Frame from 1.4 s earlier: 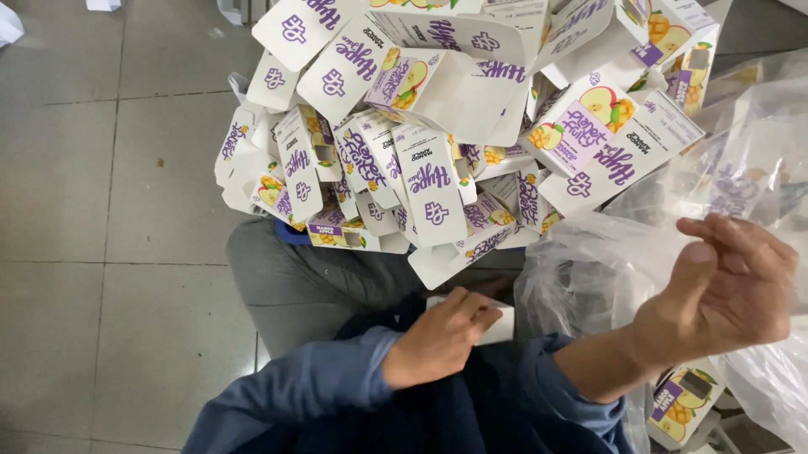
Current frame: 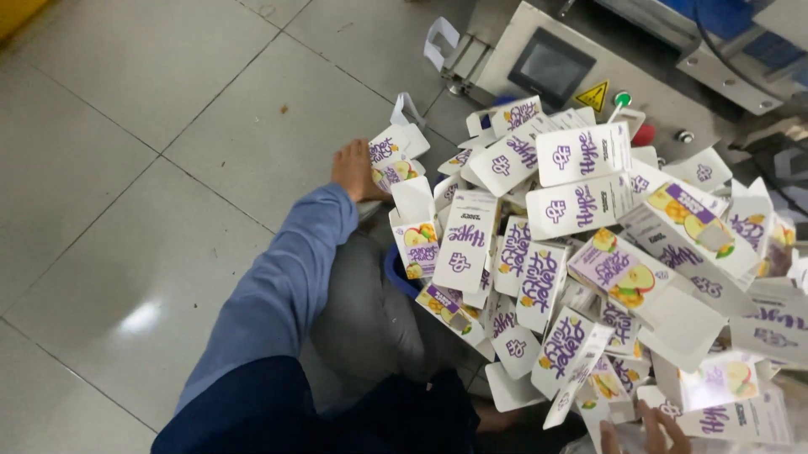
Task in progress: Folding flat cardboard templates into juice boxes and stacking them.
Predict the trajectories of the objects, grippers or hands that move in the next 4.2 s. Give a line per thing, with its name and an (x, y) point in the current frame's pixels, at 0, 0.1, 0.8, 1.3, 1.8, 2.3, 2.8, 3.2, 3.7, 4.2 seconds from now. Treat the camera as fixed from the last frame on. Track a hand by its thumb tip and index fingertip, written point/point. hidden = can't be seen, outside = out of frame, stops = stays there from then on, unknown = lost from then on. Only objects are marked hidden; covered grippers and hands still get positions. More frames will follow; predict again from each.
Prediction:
white and purple juice carton: (394, 158) (395, 157) (367, 106) (527, 318) (535, 280) (535, 300) (591, 384) (561, 388) (553, 411) (542, 400)
left hand: (395, 199)/(366, 141) (394, 199)/(369, 145) (373, 154)/(361, 128) (521, 374)/(541, 293) (533, 315)/(528, 289) (527, 315)/(519, 260) (564, 428)/(579, 352) (566, 407)/(567, 360) (559, 388)/(531, 373) (552, 383)/(534, 364)
right hand: (603, 425)/(642, 406) (586, 418)/(622, 396) (563, 362)/(589, 339) (508, 368)/(527, 320) (563, 344)/(579, 308) (566, 346)/(604, 320) (569, 420)/(586, 380) (576, 396)/(582, 373) (608, 391)/(578, 386) (581, 375)/(564, 383)

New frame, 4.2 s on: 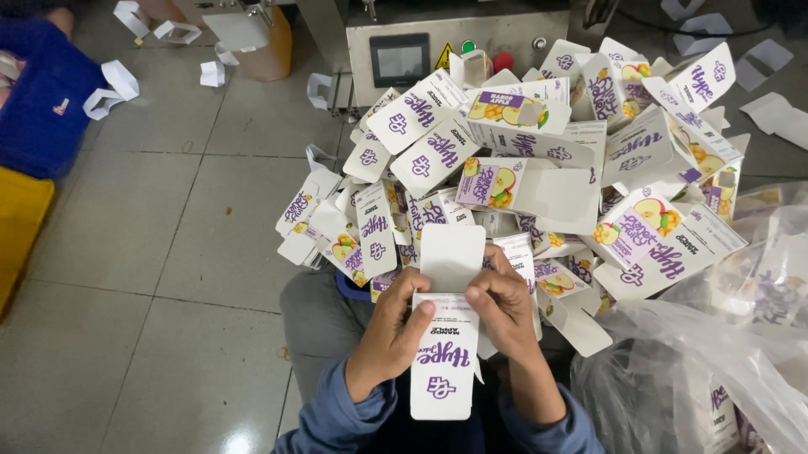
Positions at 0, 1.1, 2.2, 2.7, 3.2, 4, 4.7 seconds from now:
white and purple juice carton: (446, 325) (449, 292) (432, 289) (414, 290) (398, 292) (412, 226) (401, 250)
left hand: (432, 306)/(432, 300) (454, 321)/(430, 253) (443, 320)/(409, 240) (421, 326)/(400, 244) (393, 324)/(384, 229) (372, 278)/(373, 144) (393, 292)/(369, 184)
right hand: (469, 288)/(467, 302) (468, 289)/(462, 261) (459, 278)/(450, 252) (413, 296)/(426, 276) (419, 259)/(400, 256) (428, 190)/(418, 170) (385, 286)/(399, 200)

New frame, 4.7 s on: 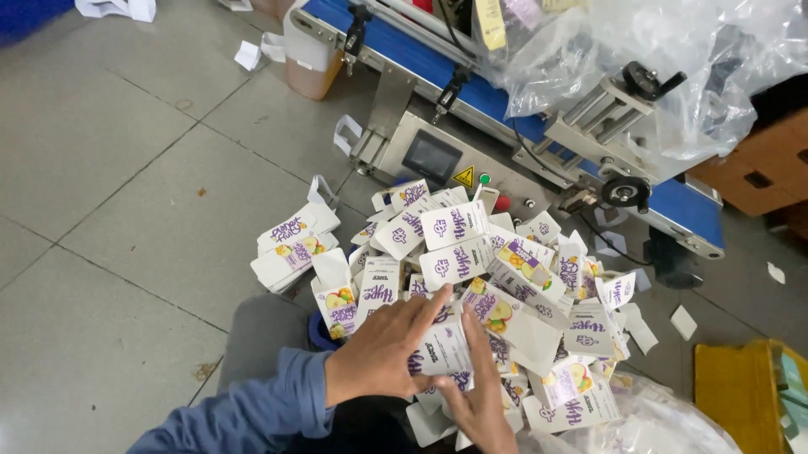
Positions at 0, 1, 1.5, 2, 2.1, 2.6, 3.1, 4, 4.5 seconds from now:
white and purple juice carton: (444, 346) (463, 254) stops
white and purple juice carton: (294, 243) (294, 243) (296, 244) (264, 217) (314, 251) (451, 324) (489, 302) (513, 326) (507, 329)
left hand: (448, 386)/(447, 288) (295, 203)/(278, 186) (283, 262)/(270, 235) (268, 238)/(254, 230) (323, 282)/(304, 269) (417, 341)/(447, 321) (498, 335)/(486, 297) (465, 286)/(495, 264) (499, 335)/(500, 316)
right hand: (435, 376)/(468, 312) (488, 385)/(487, 380) unknown

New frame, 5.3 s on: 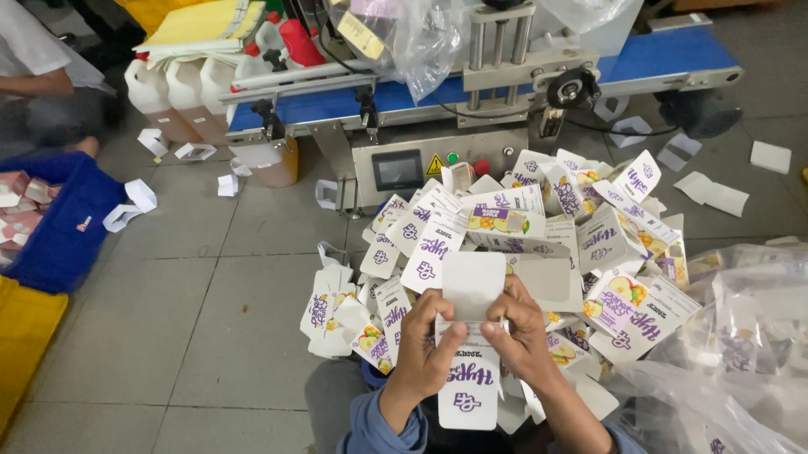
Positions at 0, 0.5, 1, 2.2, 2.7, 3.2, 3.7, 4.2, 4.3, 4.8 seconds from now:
white and purple juice carton: (470, 338) (481, 335) (482, 326) (474, 324) (468, 327) (474, 373) (497, 337) (562, 169) (557, 176) (552, 177)
left hand: (462, 322)/(452, 329) (446, 312)/(462, 320) (479, 338)/(464, 294) (487, 350)/(452, 291) (486, 356)/(446, 298) (499, 404)/(451, 329) (490, 426)/(415, 317) (412, 378)/(392, 344) (411, 378)/(391, 344) (323, 315)/(308, 302)
right hand: (483, 323)/(491, 330) (493, 310)/(498, 326) (498, 307)/(502, 302) (484, 315)/(474, 294) (464, 346)/(465, 311) (467, 380)/(469, 342) (517, 344)/(506, 282) (577, 183)/(604, 178) (575, 187)/(599, 183) (648, 219)/(662, 215)

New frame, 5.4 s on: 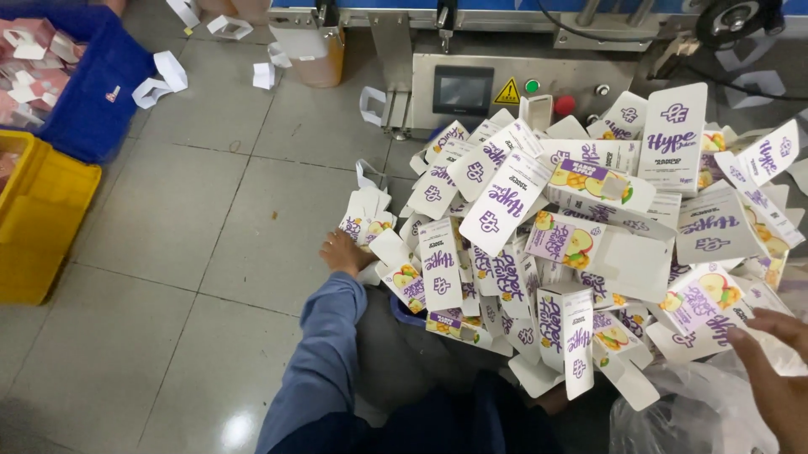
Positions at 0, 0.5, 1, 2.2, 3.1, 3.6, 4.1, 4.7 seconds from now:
white and purple juice carton: (364, 223) (358, 223) (485, 242) (527, 251) (568, 252) (552, 300) (561, 310) (550, 324)
left hand: (381, 251)/(339, 233) (348, 230)/(339, 224) (468, 273)/(458, 244) (553, 272)/(539, 259) (584, 362)/(562, 256) (578, 325)/(539, 236) (568, 318)/(561, 253) (553, 313)/(548, 296)
right hand: (734, 328)/(751, 323) (693, 337)/(708, 325) (532, 293)/(544, 250) (564, 308)/(580, 273) (552, 290)/(626, 268) (599, 320)/(636, 262) (596, 311)/(593, 265) (580, 306)/(576, 318)

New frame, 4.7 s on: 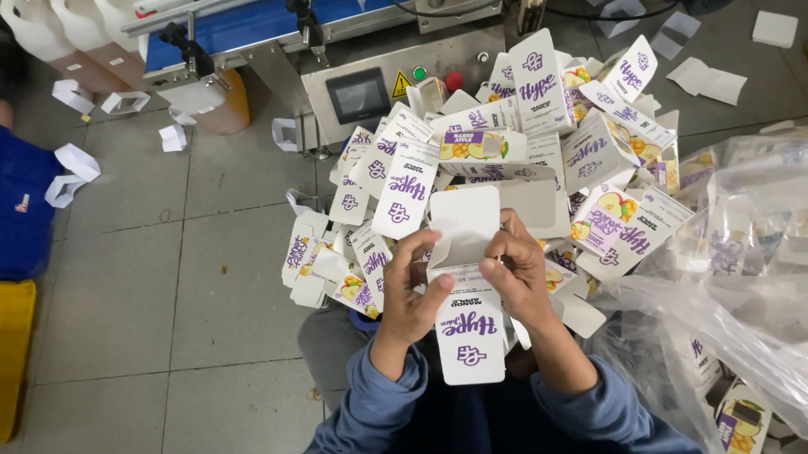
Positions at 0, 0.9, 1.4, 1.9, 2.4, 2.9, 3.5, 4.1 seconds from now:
white and purple juice carton: (466, 284) (460, 286) (465, 288) (459, 294) (461, 299) (459, 293) (448, 304) (777, 207)
left hand: (453, 273)/(450, 259) (471, 288)/(431, 229) (488, 306)/(433, 224) (470, 287)/(432, 224) (456, 279)/(445, 228) (453, 269)/(446, 239) (439, 273)/(426, 244) (354, 303)/(322, 264)
right hand: (483, 258)/(489, 269) (482, 265)/(488, 241) (482, 250)/(475, 237) (480, 260)/(460, 239) (469, 267)/(463, 238) (467, 262)/(463, 243) (454, 272)/(467, 231) (796, 245)/outside

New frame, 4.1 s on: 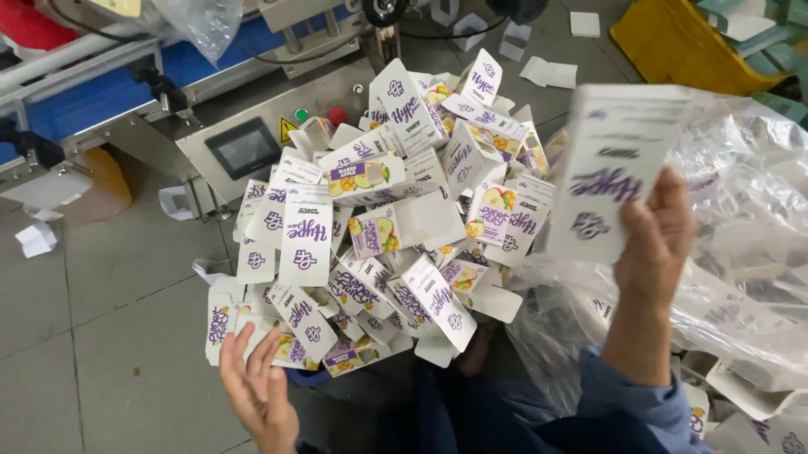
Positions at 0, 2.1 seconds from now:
white and purple juice carton: (615, 170) (418, 104)
left hand: (276, 367)/(232, 336) (245, 326)/(206, 317)

